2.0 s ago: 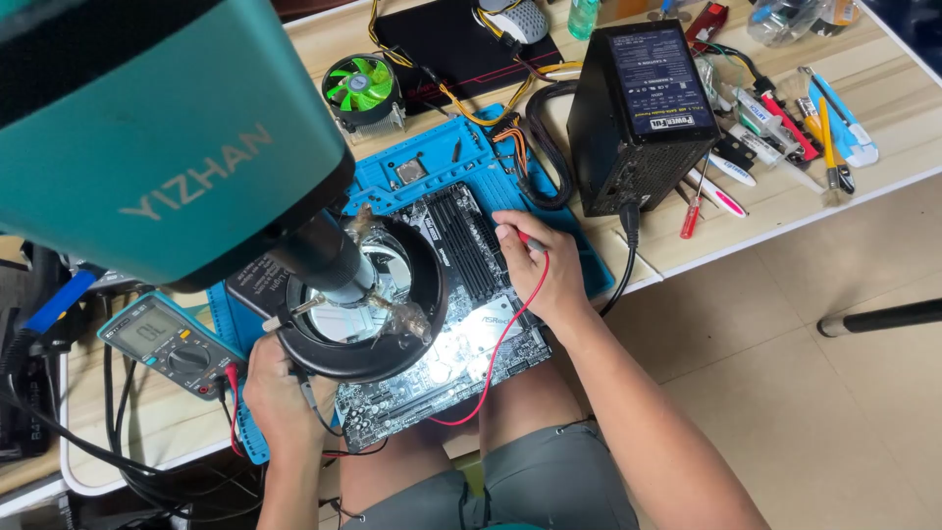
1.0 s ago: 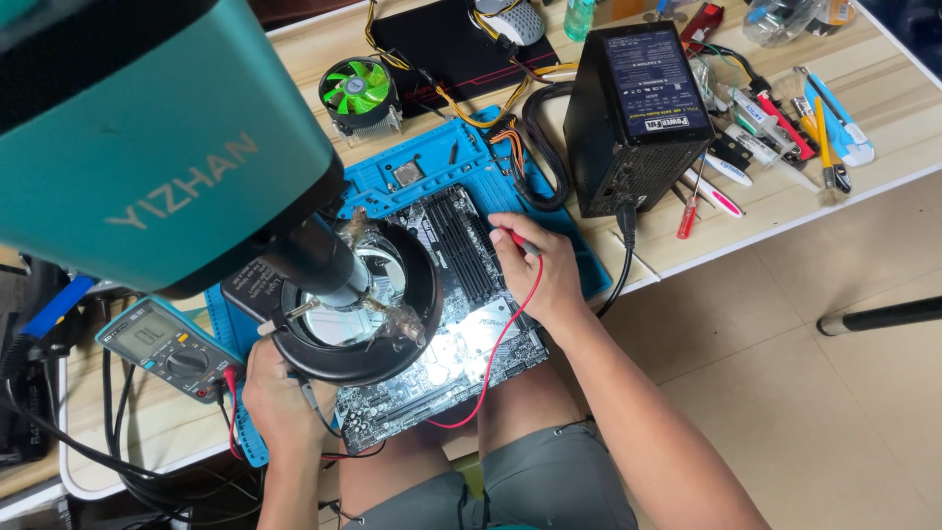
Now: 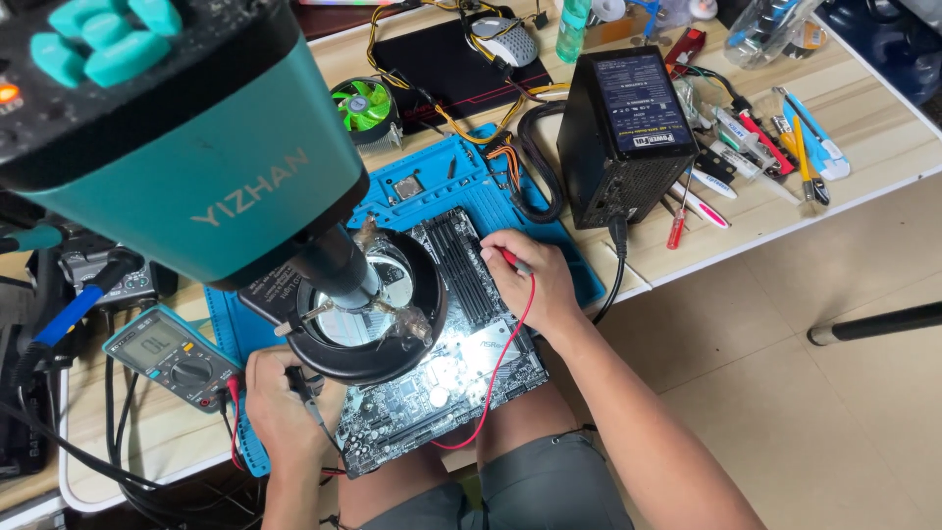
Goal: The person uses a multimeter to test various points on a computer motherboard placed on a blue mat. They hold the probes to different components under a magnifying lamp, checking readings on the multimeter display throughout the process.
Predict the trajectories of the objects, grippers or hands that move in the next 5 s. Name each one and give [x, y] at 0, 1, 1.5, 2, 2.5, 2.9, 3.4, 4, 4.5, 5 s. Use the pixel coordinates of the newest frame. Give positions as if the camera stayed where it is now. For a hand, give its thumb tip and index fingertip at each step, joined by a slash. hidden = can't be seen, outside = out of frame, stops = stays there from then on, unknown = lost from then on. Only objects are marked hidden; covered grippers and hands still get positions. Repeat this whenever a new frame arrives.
black and silver motherboard: [418, 340] [416, 345] [436, 347] [439, 344] [436, 344] stops
red multimeter probe: [515, 262] [519, 268] [538, 271] [539, 272] [537, 274] [581, 341] [550, 513] outside outside [0, 464]
black multimeter probe: [300, 389] [297, 392] [317, 396] [321, 396] [318, 391] [316, 391] [287, 435] outside outside [40, 505]
left hand: [334, 370]/[306, 371] [328, 360]/[300, 362] [357, 375]/[324, 378] [367, 376]/[324, 335] [362, 372]/[330, 358] [360, 366]/[321, 357] [301, 398]/[286, 365] outside outside [44, 477]/[31, 457]
right hand: [488, 251]/[484, 249] [496, 251]/[487, 252] [513, 258]/[504, 250] [517, 256]/[510, 248] [517, 258]/[511, 249] [556, 322]/[560, 290] [566, 509]/[544, 462] outside [520, 448]/[519, 410] [527, 387]/[545, 399]

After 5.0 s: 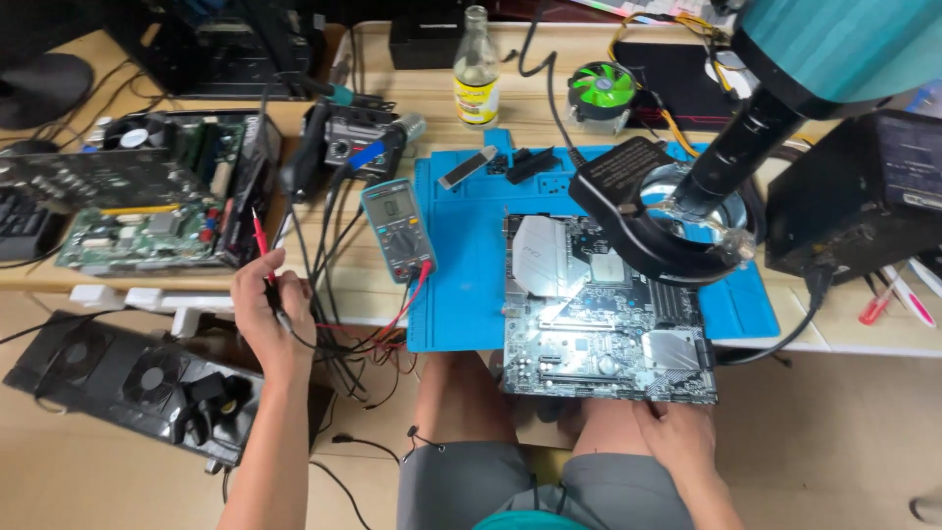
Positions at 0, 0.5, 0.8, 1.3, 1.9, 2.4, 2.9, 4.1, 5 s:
black and silver motherboard: [605, 306] [605, 306] [605, 306] [605, 306] [605, 306] [605, 306] [605, 306] [605, 306] [593, 329]
red multimeter probe: [265, 253] [281, 236] [276, 240] [271, 244] [285, 249] [265, 246] [338, 446] [617, 437] hidden
black multimeter probe: [274, 297] [282, 282] [277, 281] [277, 281] [289, 287] [273, 288] hidden [487, 409] [484, 337]
left hand: [282, 278]/[284, 258] [293, 258]/[290, 248] [287, 261]/[281, 253] [279, 265]/[279, 253] [283, 269]/[287, 271] [278, 285]/[276, 262] [360, 471]/[364, 469] [512, 372]/[511, 363] [513, 317]/[505, 296]
right hand: [639, 401]/[648, 420] [595, 451]/[602, 434] [440, 434]/[457, 407] [461, 413]/[487, 379] [514, 434]/[531, 450] [521, 432]/[526, 440] [509, 424]/[513, 429] [598, 428]/[586, 441] [593, 404]/[621, 468]

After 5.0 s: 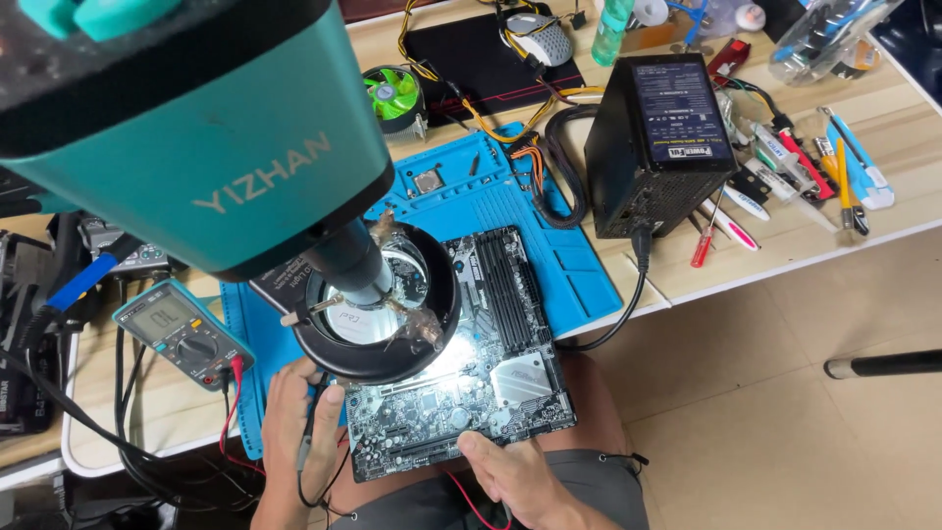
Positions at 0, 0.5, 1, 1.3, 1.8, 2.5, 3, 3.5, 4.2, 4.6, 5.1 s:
red multimeter probe: hidden hidden [511, 520] [496, 513] [480, 507] [477, 458] [481, 353] [463, 363] [458, 376] stops
black multimeter probe: [309, 420] [311, 422] [306, 419] [275, 421] [238, 428] [276, 386] stops
left hand: [333, 388]/[331, 359] [337, 396]/[336, 364] [334, 397]/[333, 357] [308, 385]/[289, 361] [278, 404]/[285, 400] [304, 380]/[321, 365] [301, 375]/[314, 368] stops
right hand: [462, 435]/[500, 494] [464, 442]/[499, 501] [472, 454]/[504, 506] [487, 508]/[464, 518] [487, 505]/[469, 522] [454, 451]/[457, 415] [455, 355]/[449, 351] [447, 361]/[441, 361] [447, 376]/[437, 372] [448, 374]/[440, 374] [456, 371]/[446, 375]

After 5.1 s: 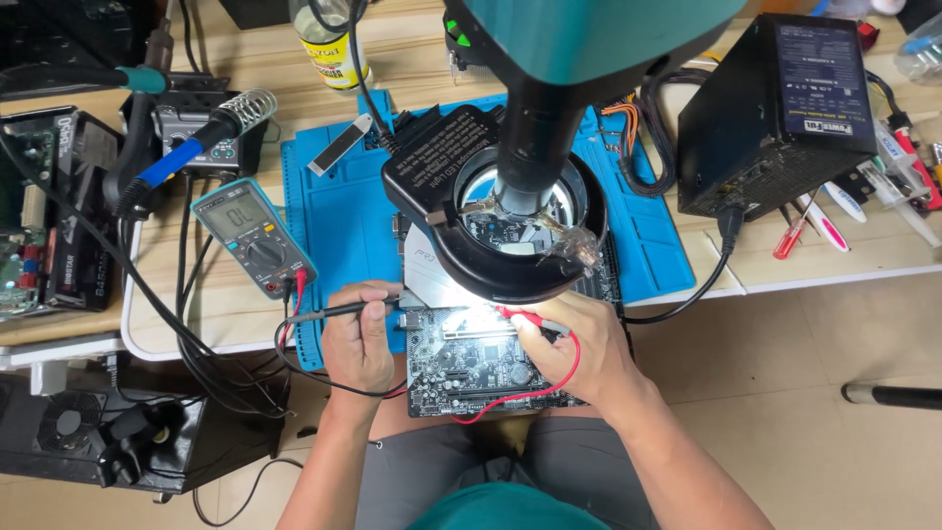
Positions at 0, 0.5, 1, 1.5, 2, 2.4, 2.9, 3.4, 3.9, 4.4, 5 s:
red multimeter probe: [533, 319] [532, 321] [531, 321] [532, 321] [542, 304] [557, 289] [552, 277] [548, 265] [544, 254] [543, 275] [541, 300]
right hand: [527, 316]/[516, 319] [524, 314]/[509, 315] [519, 312]/[503, 314] [521, 314]/[506, 316] [536, 304]/[523, 312] [536, 296]/[554, 325] [531, 285]/[564, 330] [530, 285]/[558, 328] [537, 293]/[549, 321] [540, 296]/[560, 333] [540, 307]/[554, 330]

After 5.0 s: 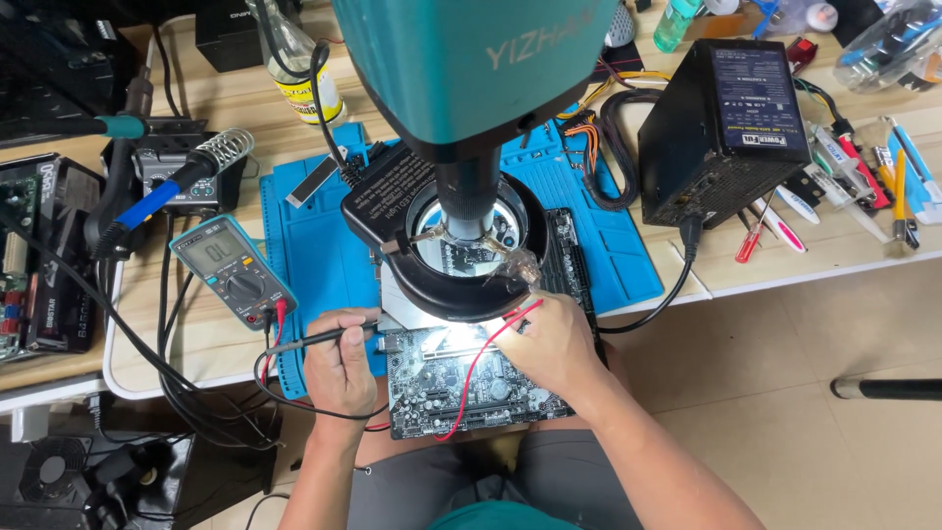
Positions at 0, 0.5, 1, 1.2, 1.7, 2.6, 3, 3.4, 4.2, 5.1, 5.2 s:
red multimeter probe: [515, 317] [514, 322] [512, 324] [511, 323] [497, 334] [504, 327] [508, 326] [510, 325] [506, 325] [503, 316] [506, 317]
right hand: [515, 324]/[530, 346] [507, 323]/[522, 342] [499, 320]/[512, 342] [495, 319]/[505, 336] [480, 321]/[481, 336] [483, 319]/[488, 335] [488, 323]/[501, 342] [486, 324]/[501, 341] [476, 314]/[488, 331] [498, 327]/[522, 332] [496, 328]/[515, 334]

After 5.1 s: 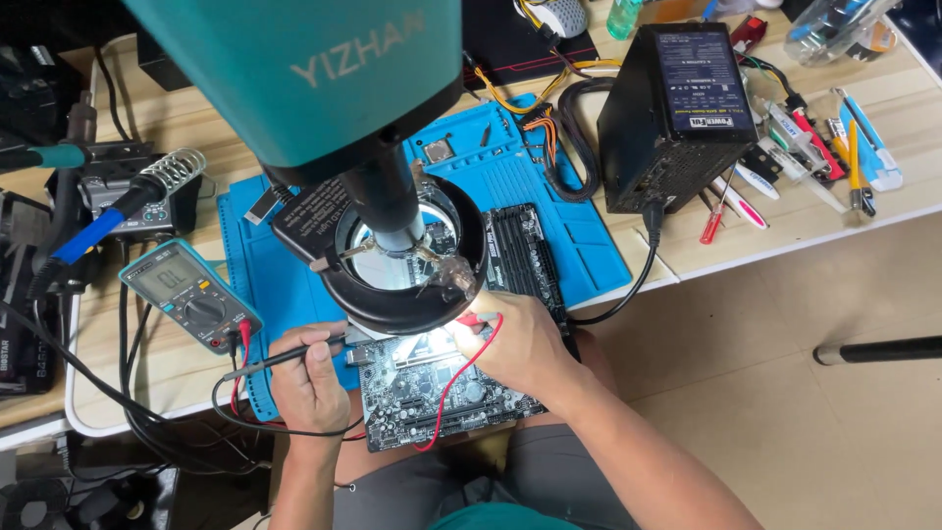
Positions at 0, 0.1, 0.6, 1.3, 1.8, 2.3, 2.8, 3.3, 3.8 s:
red multimeter probe: [474, 319] [477, 321] [614, 359] [595, 401] [588, 408] [595, 405] [594, 407] [659, 457] [515, 365]
right hand: [471, 331]/[494, 335] [468, 333]/[487, 337] [588, 383]/[575, 341] [561, 384]/[560, 369] [540, 396]/[557, 433] [546, 394]/[577, 440] [549, 392]/[581, 441] [679, 442]/[628, 400] [497, 355]/[487, 344]

